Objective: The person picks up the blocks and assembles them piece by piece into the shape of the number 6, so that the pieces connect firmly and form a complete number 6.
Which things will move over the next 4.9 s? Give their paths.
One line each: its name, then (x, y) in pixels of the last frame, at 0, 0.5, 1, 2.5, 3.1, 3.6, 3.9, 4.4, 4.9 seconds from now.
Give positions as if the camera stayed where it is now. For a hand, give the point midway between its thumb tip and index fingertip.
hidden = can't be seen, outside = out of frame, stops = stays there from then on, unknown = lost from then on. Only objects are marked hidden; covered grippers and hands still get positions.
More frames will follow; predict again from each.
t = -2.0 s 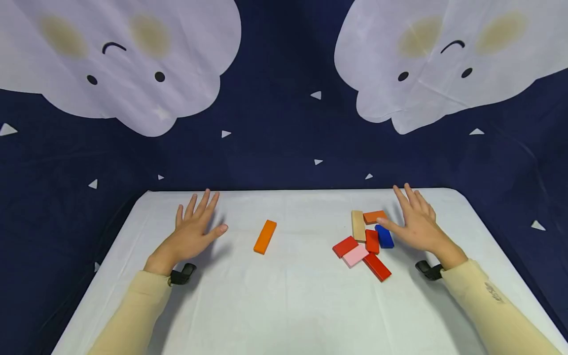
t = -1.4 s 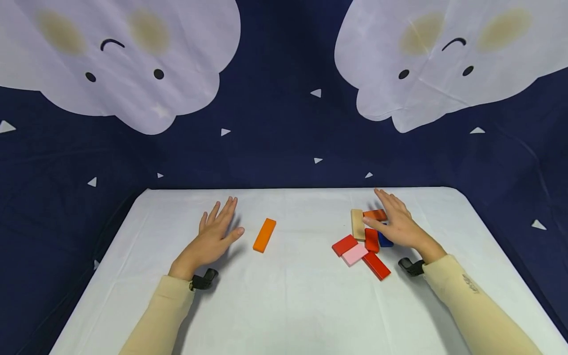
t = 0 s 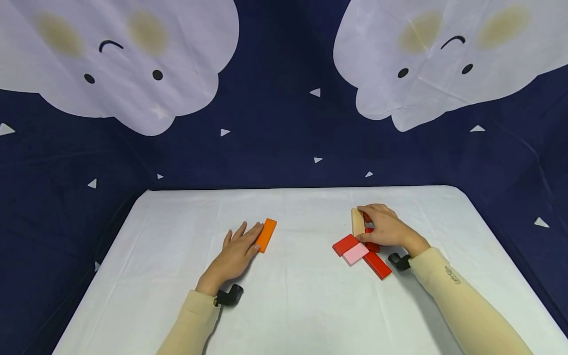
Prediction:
plain wooden block: (358, 223) (357, 221) (350, 216) (306, 207) (294, 207) (288, 206) (286, 205) (281, 205) (280, 204)
right hand: (359, 222) (356, 222) (350, 215) (305, 207) (293, 205) (287, 205) (284, 205) (281, 205) (279, 207)

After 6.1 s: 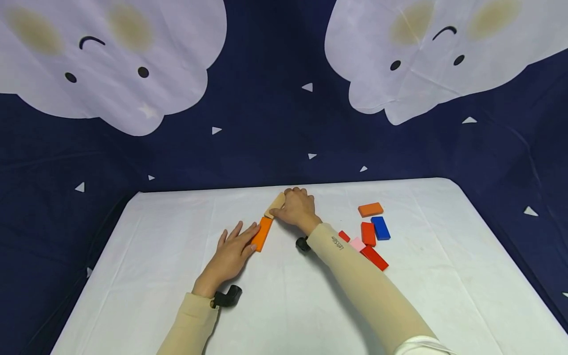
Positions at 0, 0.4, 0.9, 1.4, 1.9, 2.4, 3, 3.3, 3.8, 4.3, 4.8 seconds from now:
red block: (343, 237) (343, 237) (343, 237) (343, 237) (343, 237) (334, 242) (333, 242) (333, 242) (323, 243) (309, 245) (298, 247)
right hand: (279, 203) (279, 202) (290, 198) (321, 211) (336, 234) (337, 243) (338, 245) (338, 244) (327, 246) (315, 246) (303, 248)

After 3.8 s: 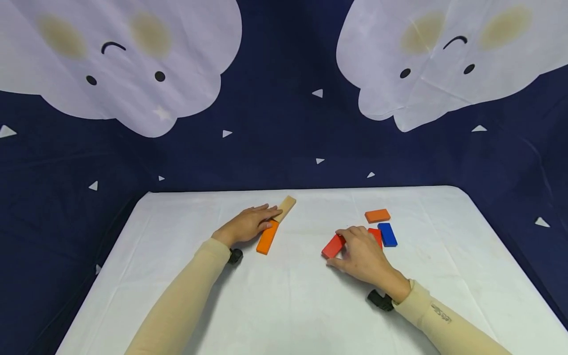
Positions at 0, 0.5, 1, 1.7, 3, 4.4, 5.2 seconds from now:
red block: (334, 247) (322, 248) (310, 249) (290, 255) (261, 266) stops
right hand: (334, 249) (322, 250) (310, 251) (290, 257) (261, 268) (260, 269) (271, 262)

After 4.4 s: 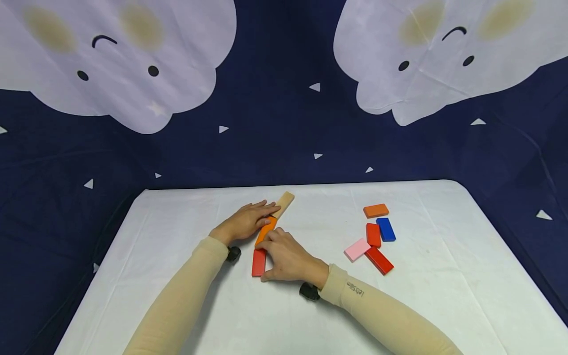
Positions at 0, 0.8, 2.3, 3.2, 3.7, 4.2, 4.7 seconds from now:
pink block: (358, 249) (358, 249) (358, 249) (357, 249) (353, 249) (343, 251) (328, 256)
right hand: (259, 266) (269, 259) (353, 246) (356, 251) (353, 250) (343, 252) (328, 258)

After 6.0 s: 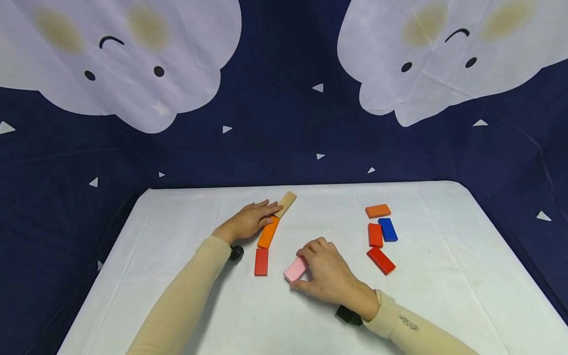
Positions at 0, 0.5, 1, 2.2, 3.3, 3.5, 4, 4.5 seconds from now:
pink block: (296, 269) (289, 275) (283, 278) (279, 286) (271, 287) stops
right hand: (295, 272) (288, 277) (283, 281) (284, 289) (278, 291) stops

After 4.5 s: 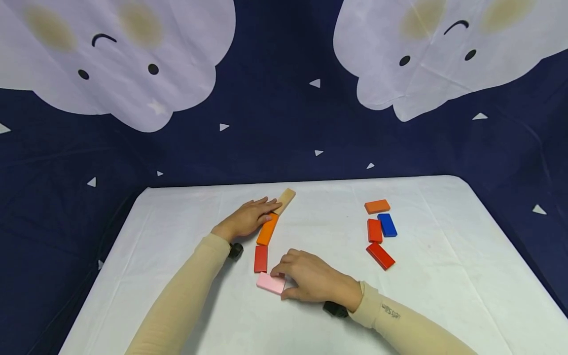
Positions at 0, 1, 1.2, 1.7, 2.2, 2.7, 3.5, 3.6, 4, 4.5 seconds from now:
dark red block: (381, 256) (381, 256) (381, 256) (381, 256) (384, 256) (391, 257) (385, 254) (383, 254) (374, 255) (359, 257)
right hand: (278, 287) (344, 253) (355, 252) (375, 253) (384, 257) (391, 255) (385, 258) (383, 256) (371, 256) (360, 259)

